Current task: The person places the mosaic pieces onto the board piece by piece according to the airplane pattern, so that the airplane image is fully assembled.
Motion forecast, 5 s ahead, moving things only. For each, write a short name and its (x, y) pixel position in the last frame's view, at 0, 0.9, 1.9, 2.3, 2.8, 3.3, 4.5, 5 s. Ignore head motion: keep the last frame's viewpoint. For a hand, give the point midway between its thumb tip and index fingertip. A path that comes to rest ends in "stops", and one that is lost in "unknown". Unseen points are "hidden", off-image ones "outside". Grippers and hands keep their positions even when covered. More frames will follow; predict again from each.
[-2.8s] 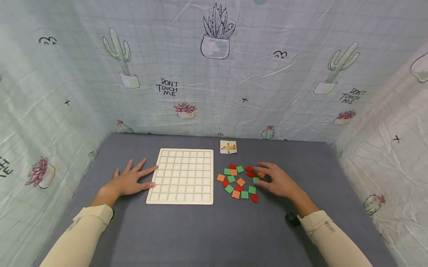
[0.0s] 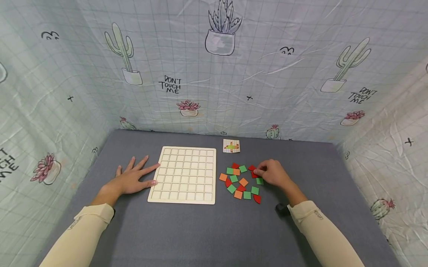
red quarter-circle tile: (254, 175) (255, 173) (248, 168) (243, 166) (237, 165) (233, 165) (222, 165) (218, 164)
right hand: (254, 175) (252, 176) (244, 171) (239, 169) (233, 168) (229, 168) (217, 168) (213, 167)

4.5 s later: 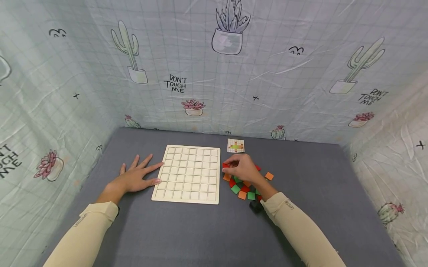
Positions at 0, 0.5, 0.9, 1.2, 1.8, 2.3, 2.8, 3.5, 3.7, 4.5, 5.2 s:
red quarter-circle tile: (226, 165) (222, 164) (219, 164) (216, 164) stops
right hand: (221, 169) (217, 168) (214, 167) (211, 167) (210, 166) (210, 166) (210, 166) (210, 166) (210, 166) (213, 165) (231, 165)

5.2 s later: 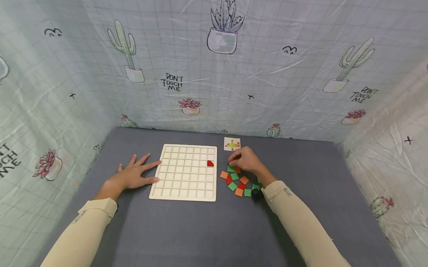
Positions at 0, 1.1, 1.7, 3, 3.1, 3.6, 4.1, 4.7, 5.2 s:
orange square tile: (265, 173) (265, 173) (265, 173) (263, 171) (262, 171) (255, 171) (246, 171) (238, 172) (233, 172)
right hand: (228, 164) (254, 167) (265, 173) (263, 174) (262, 174) (255, 174) (246, 174) (238, 175) (234, 175)

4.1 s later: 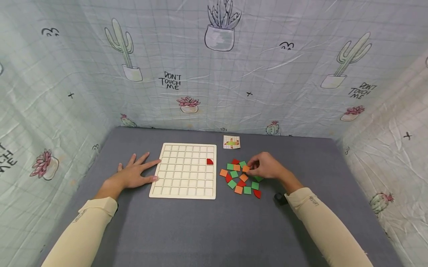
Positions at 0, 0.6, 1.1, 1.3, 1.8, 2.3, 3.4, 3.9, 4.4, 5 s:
orange square tile: (246, 169) (238, 170) (233, 170) (231, 170) (226, 169) (222, 170) (216, 169) (214, 168) (212, 168) (210, 168)
right hand: (246, 172) (238, 173) (233, 173) (232, 173) (226, 173) (222, 172) (216, 171) (213, 170) stops

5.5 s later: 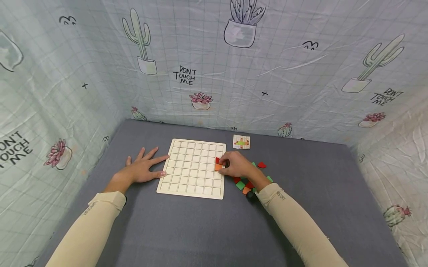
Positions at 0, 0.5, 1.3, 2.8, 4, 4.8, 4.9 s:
red quarter-circle tile: (262, 165) (262, 165) (262, 165) hidden (260, 165) (251, 167) (249, 167)
right hand: (218, 169) (218, 169) (227, 166) (258, 165) (256, 168) (247, 171) (246, 172)

